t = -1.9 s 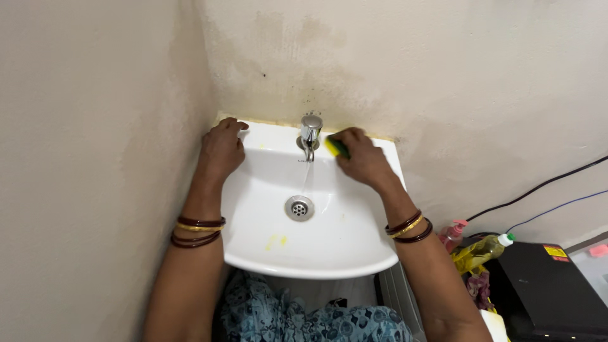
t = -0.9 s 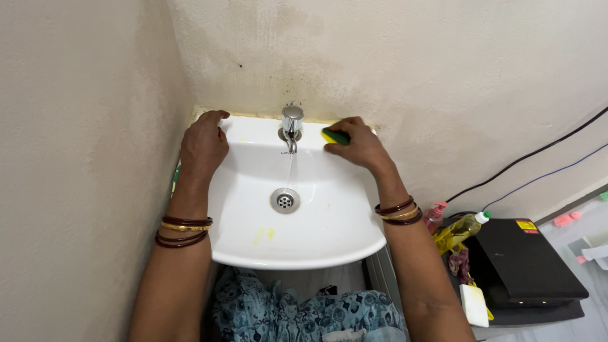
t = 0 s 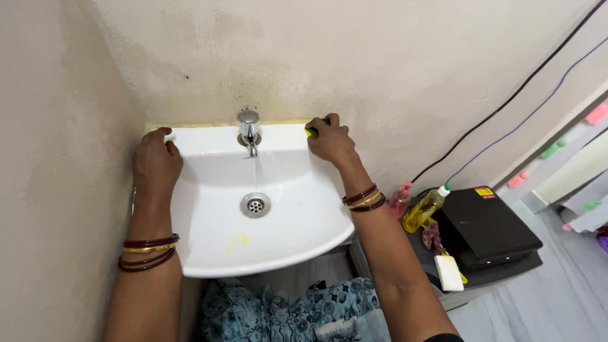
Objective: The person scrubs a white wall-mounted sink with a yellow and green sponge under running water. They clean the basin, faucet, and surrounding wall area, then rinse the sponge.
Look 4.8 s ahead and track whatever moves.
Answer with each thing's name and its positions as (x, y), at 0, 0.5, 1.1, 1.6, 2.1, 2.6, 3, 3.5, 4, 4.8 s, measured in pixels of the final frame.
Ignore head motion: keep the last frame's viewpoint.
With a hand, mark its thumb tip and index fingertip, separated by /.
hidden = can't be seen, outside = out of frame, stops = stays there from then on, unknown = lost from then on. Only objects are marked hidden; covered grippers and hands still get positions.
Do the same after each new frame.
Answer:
yellow and green sponge: (319, 129) (332, 148) (337, 192) (306, 188) (281, 245) (320, 171) (321, 220) (336, 160) (342, 197) (334, 148)
right hand: (312, 141)/(310, 127) (331, 158)/(326, 140) (333, 214)/(326, 201) (308, 202)/(300, 185) (285, 249)/(270, 243) (328, 186)/(315, 176) (322, 234)/(318, 226) (332, 176)/(329, 162) (334, 211)/(335, 195) (330, 155)/(331, 141)

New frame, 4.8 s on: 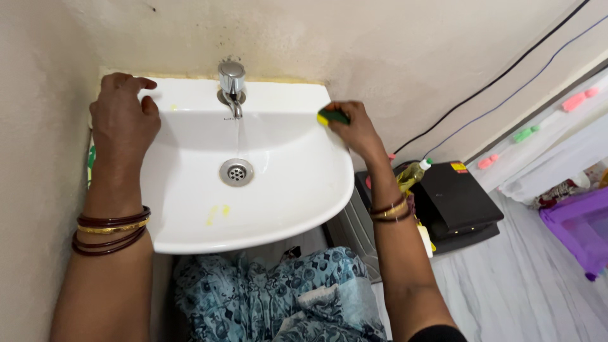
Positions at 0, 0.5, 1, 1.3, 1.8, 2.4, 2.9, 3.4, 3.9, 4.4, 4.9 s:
yellow and green sponge: (333, 118) (327, 103) (340, 138) (324, 133) (315, 154) (310, 203) (301, 215) (297, 216) (295, 207) (277, 219) (232, 229)
left hand: (145, 101)/(148, 88) (149, 105)/(154, 93) (149, 105)/(153, 92) (148, 104)/(154, 92) (148, 99)/(153, 85) (224, 209)/(220, 184) (260, 80)/(239, 60) (249, 83)/(242, 65) (229, 197)/(225, 165) (197, 224)/(201, 232) (197, 227)/(200, 208)
right hand: (329, 125)/(330, 109) (327, 107)/(326, 95) (334, 156)/(329, 139) (322, 155)/(316, 141) (318, 173)/(308, 160) (311, 200)/(308, 196) (300, 210)/(298, 204) (297, 210)/(295, 205) (301, 198)/(287, 186) (288, 222)/(266, 207) (235, 240)/(225, 220)

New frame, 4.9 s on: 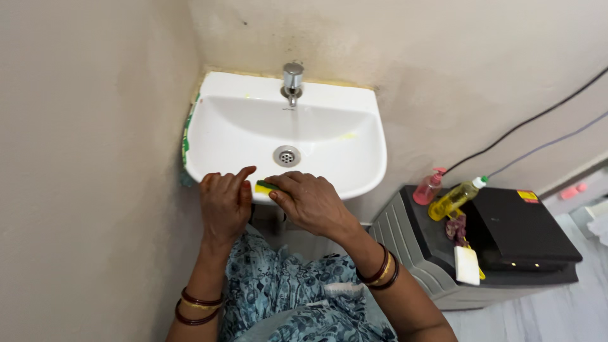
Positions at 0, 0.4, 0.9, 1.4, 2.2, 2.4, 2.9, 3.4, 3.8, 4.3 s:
yellow and green sponge: (273, 187) (320, 190) (291, 190) (311, 189) (288, 191) (260, 187) (223, 173) (303, 192) (225, 174) (240, 184)
left hand: (248, 181)/(253, 169) (252, 185)/(255, 185) (254, 184)/(257, 176) (322, 190)/(306, 173) (302, 191)/(295, 184) (277, 189)/(270, 184) (241, 179)/(232, 167) (319, 204)/(313, 181) (241, 184)/(233, 165) (262, 179)/(249, 179)
right hand: (272, 193)/(269, 182) (324, 182)/(323, 185) (301, 184)/(295, 182) (328, 160)/(331, 141) (325, 165)/(321, 158) stops

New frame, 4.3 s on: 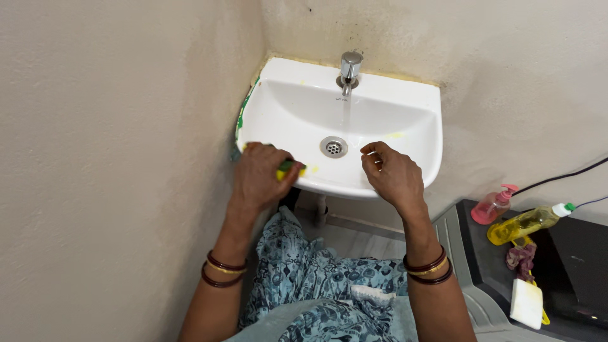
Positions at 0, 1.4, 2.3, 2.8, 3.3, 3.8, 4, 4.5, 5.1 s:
yellow and green sponge: (280, 167) (274, 157) (344, 146) (353, 156) (352, 158) (348, 154) (340, 146) (318, 112) (275, 163)
left hand: (301, 165)/(289, 164) (284, 159)/(280, 158) (333, 139)/(343, 133) (288, 190)/(246, 185) (302, 164)/(281, 137) (280, 118)/(293, 119) (264, 106)/(296, 116) (254, 99)/(289, 115) (249, 83)/(264, 81)
right hand: (366, 158)/(366, 153) (372, 156)/(367, 152) (352, 163)/(368, 127) (349, 164)/(364, 142) (349, 164)/(364, 145) (354, 160)/(361, 138) (341, 155)/(350, 130) (327, 110)/(333, 84) (254, 167)/(260, 138)

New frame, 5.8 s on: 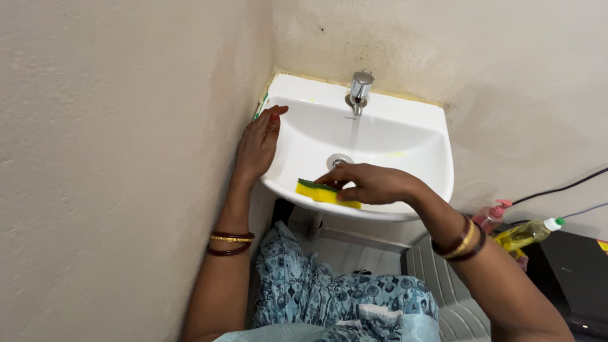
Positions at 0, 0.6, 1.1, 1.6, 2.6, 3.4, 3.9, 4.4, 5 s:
yellow and green sponge: (327, 193) (288, 172) (298, 171) (298, 171) (298, 171) (298, 171) (286, 161) (276, 125) (278, 160)
left hand: (275, 113)/(284, 109) (267, 111)/(283, 109) (270, 115)/(287, 118) (283, 119)/(287, 119) (286, 121)/(287, 120) (286, 121)/(288, 117) (253, 113)/(259, 90) (253, 114)/(256, 91) (253, 114)/(267, 98)
right hand: (339, 197)/(318, 182) (284, 172)/(282, 159) (258, 190)/(268, 173) (334, 215)/(345, 209) (400, 161)/(395, 160) (340, 156)/(333, 152) (294, 178)/(281, 157) (279, 141)/(275, 111) (280, 174)/(262, 146)

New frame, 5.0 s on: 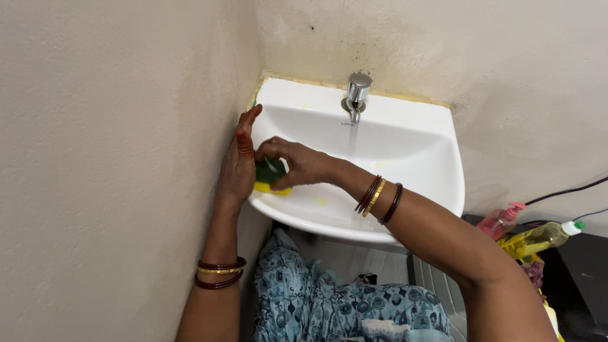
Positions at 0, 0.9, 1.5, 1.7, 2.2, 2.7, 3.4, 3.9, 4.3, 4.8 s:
yellow and green sponge: (271, 176) (281, 146) (298, 195) (293, 178) (309, 192) (295, 182) (291, 194) (291, 163) (318, 192) (294, 186)
left hand: (237, 133)/(256, 108) (284, 153)/(282, 135) (285, 153)/(285, 138) (288, 151)/(286, 137) (284, 176)/(278, 152) (289, 163)/(283, 147) (287, 159)/(286, 143) (291, 168)/(284, 147) stops
right hand: (273, 190)/(254, 160) (280, 164)/(275, 132) (305, 203)/(283, 179) (296, 192)/(283, 157) (314, 203)/(295, 177) (297, 191)/(285, 166) (291, 191)/(281, 176) (298, 168)/(291, 149) (323, 202)/(314, 179) (286, 191)/(278, 165)

